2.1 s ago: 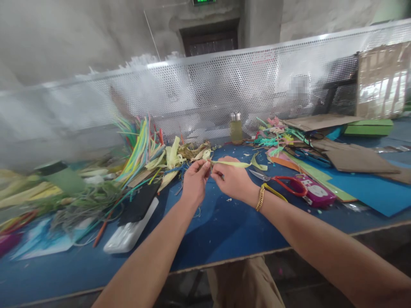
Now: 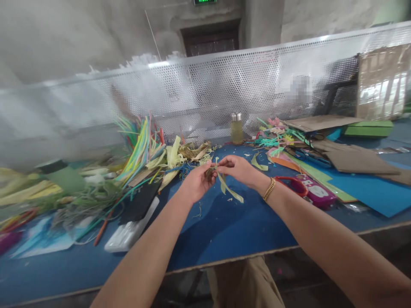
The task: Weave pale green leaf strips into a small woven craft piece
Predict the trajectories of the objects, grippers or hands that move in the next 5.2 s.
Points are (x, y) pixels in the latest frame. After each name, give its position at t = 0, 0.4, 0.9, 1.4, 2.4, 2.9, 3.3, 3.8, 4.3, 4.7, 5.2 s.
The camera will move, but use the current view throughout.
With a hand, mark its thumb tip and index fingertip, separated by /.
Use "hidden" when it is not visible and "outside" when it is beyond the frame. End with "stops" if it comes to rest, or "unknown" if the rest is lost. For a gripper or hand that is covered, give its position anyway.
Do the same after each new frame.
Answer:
left hand: (212, 161)/(215, 166) (218, 169)/(213, 170) (220, 174)/(218, 169) (226, 176)/(222, 175) (223, 176)/(220, 180) (220, 170)/(215, 175) (222, 172)/(215, 179) (221, 177)/(216, 178) (218, 168)/(215, 172) (222, 173)/(216, 173) (220, 174)/(213, 173)
right hand: (216, 170)/(219, 169) (220, 169)/(223, 172) (223, 164)/(222, 160) (220, 168)/(222, 170) (219, 168)/(221, 170) (224, 170)/(223, 170) (222, 171)/(224, 174) (222, 169)/(224, 174) (221, 168)/(226, 171) (224, 172)/(222, 173) (224, 172)/(223, 176)

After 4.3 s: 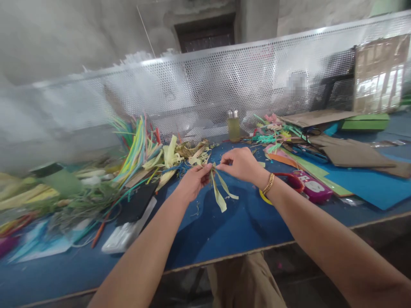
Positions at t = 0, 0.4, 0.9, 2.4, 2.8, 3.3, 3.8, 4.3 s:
left hand: (215, 166)/(211, 170) (219, 171)/(213, 171) (216, 173)/(210, 172) (205, 164)/(208, 164) (211, 163)/(208, 162) (214, 165)/(211, 164) (214, 165)/(212, 167) (216, 167)/(215, 163)
right hand: (218, 166)/(222, 169) (220, 170)/(219, 171) (221, 170)/(220, 174) (209, 172)/(216, 180) (209, 167)/(218, 177) (212, 162)/(212, 164) (213, 165)/(213, 165) (214, 160)/(214, 161)

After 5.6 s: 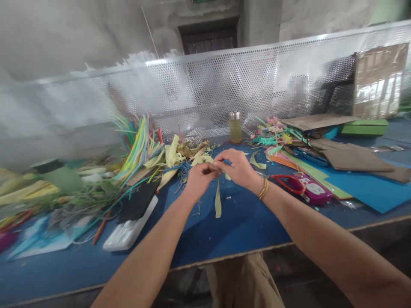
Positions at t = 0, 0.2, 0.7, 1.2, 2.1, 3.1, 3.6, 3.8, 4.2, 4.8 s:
right hand: (216, 163)/(216, 166) (221, 158)/(218, 158) (220, 162)/(217, 163) (220, 162)/(222, 166) (220, 169)/(220, 171) (215, 166)/(216, 168) (218, 163)/(222, 168) (221, 160)/(230, 169) (215, 165)/(221, 173) (217, 163)/(221, 171)

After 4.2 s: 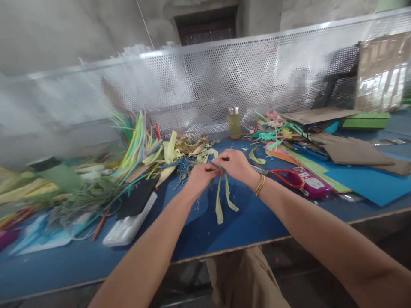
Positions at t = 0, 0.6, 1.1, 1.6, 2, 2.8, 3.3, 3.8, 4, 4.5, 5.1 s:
pale green woven leaf strips: (221, 172) (221, 172) (214, 169) (213, 165) (211, 161) (216, 163) (222, 164) (223, 166) (223, 167) (221, 166) (219, 167)
left hand: (223, 172)/(221, 175) (224, 172)/(220, 174) (215, 163)/(211, 166) (212, 162)/(213, 162) (210, 162)/(212, 161) (215, 165)/(211, 161) (219, 170)/(221, 167) (219, 174)/(220, 173) (218, 175)/(220, 175) (218, 176)/(220, 163) (218, 169)/(217, 170)
right hand: (213, 161)/(219, 168) (215, 159)/(219, 167) (212, 170)/(220, 173) (214, 165)/(218, 172) (212, 166)/(215, 174) (219, 160)/(218, 161) (219, 156)/(225, 160) (221, 154)/(225, 157) (218, 156)/(225, 160) (216, 157)/(226, 163) (214, 164)/(221, 168)

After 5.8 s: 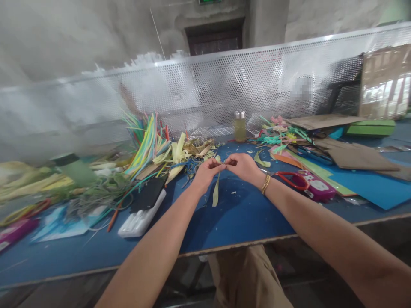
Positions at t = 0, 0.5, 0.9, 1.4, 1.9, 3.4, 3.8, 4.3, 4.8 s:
pale green woven leaf strips: (220, 169) (218, 168) (219, 166) (217, 165) (217, 166) (217, 168) (220, 162) stops
left hand: (226, 165)/(220, 168) (224, 165)/(217, 168) (223, 167)/(219, 167) (219, 165)/(214, 168) (219, 165)/(215, 169) (219, 159)/(216, 158) stops
right hand: (224, 167)/(226, 168) (226, 166)/(227, 168) (229, 161)/(223, 156) (229, 160)/(228, 158) (230, 157)/(228, 161) (215, 173)/(222, 177) (222, 168)/(225, 170) (220, 166)/(219, 174) (225, 156)/(228, 164)

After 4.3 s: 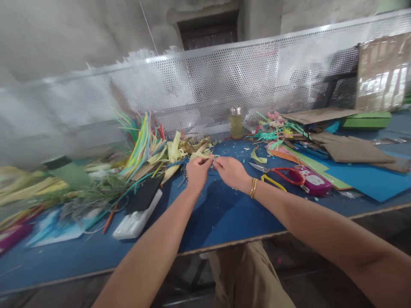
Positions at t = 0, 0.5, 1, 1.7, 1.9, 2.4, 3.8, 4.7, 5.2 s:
pale green woven leaf strips: (213, 158) (214, 157) (213, 159) (215, 157) (216, 159) (216, 158) (213, 162) (222, 167) (218, 164)
left hand: (213, 160)/(213, 157) (214, 159)/(212, 155) (215, 157)/(212, 161) (216, 159)/(216, 158) (215, 161)/(216, 163) (215, 160)/(215, 160) (213, 161)/(212, 164) (226, 170)/(223, 173) (218, 160)/(220, 164)
right hand: (215, 163)/(215, 171) (221, 154)/(223, 161) (217, 159)/(213, 158) (218, 158)/(217, 159) (219, 160)/(218, 162) (219, 158)/(217, 160) (220, 148)/(224, 157) (226, 142)/(229, 144) (223, 155)/(220, 156)

